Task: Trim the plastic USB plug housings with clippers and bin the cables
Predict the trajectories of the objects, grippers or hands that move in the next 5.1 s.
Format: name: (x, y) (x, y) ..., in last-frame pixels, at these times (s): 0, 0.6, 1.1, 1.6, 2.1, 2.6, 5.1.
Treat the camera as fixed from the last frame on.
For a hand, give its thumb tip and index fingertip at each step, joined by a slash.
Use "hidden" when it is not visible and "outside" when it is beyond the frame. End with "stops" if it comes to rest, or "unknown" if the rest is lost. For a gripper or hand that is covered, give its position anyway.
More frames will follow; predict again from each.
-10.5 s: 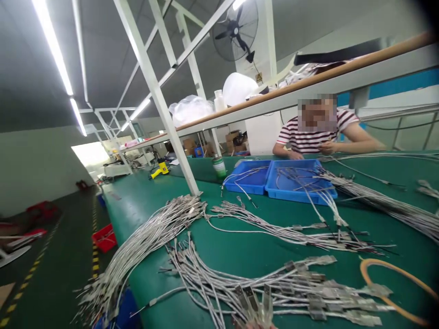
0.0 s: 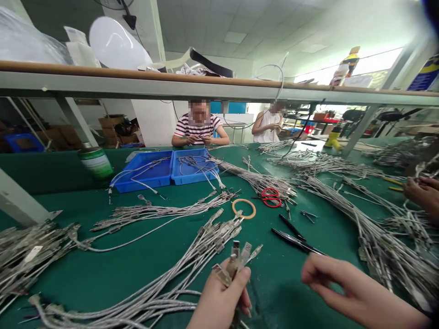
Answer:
bunch of silver USB cables with clear plugs: (233, 270) (218, 259) (222, 254) (222, 255) (216, 257) (221, 254) (242, 269)
left hand: (248, 266)/(249, 283) (232, 259)/(233, 265) unknown
right hand: (301, 280)/(298, 284) (238, 256)/(239, 259) (238, 239)/(233, 248) (240, 240)/(236, 242) (235, 272)/(237, 269) (239, 255)/(234, 268) (245, 280)/(233, 262)

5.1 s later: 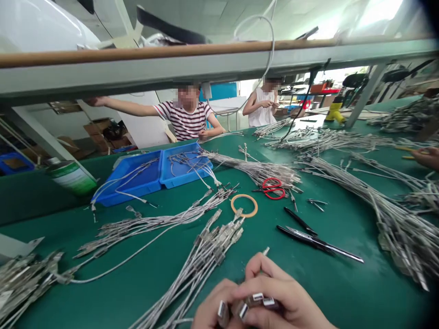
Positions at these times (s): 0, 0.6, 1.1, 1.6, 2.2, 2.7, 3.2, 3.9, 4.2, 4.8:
bunch of silver USB cables with clear plugs: (244, 308) (248, 321) (248, 310) (249, 324) (251, 326) (249, 328) (246, 312) outside (242, 327) (245, 326)
right hand: (249, 326)/(230, 299) outside/(235, 296) outside/(260, 311) outside outside outside outside/(245, 307) outside outside outside

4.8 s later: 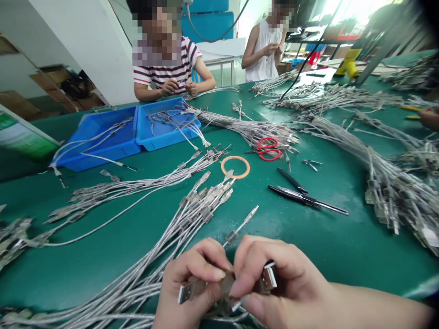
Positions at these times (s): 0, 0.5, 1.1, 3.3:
bunch of silver USB cables with clear plugs: (226, 288) (227, 284) (227, 280) outside
left hand: (223, 285)/(218, 285) (222, 279)/(220, 279) (222, 278)/(220, 277) outside
right hand: (239, 309)/(245, 310) (237, 296)/(239, 293) (236, 295)/(240, 288) outside

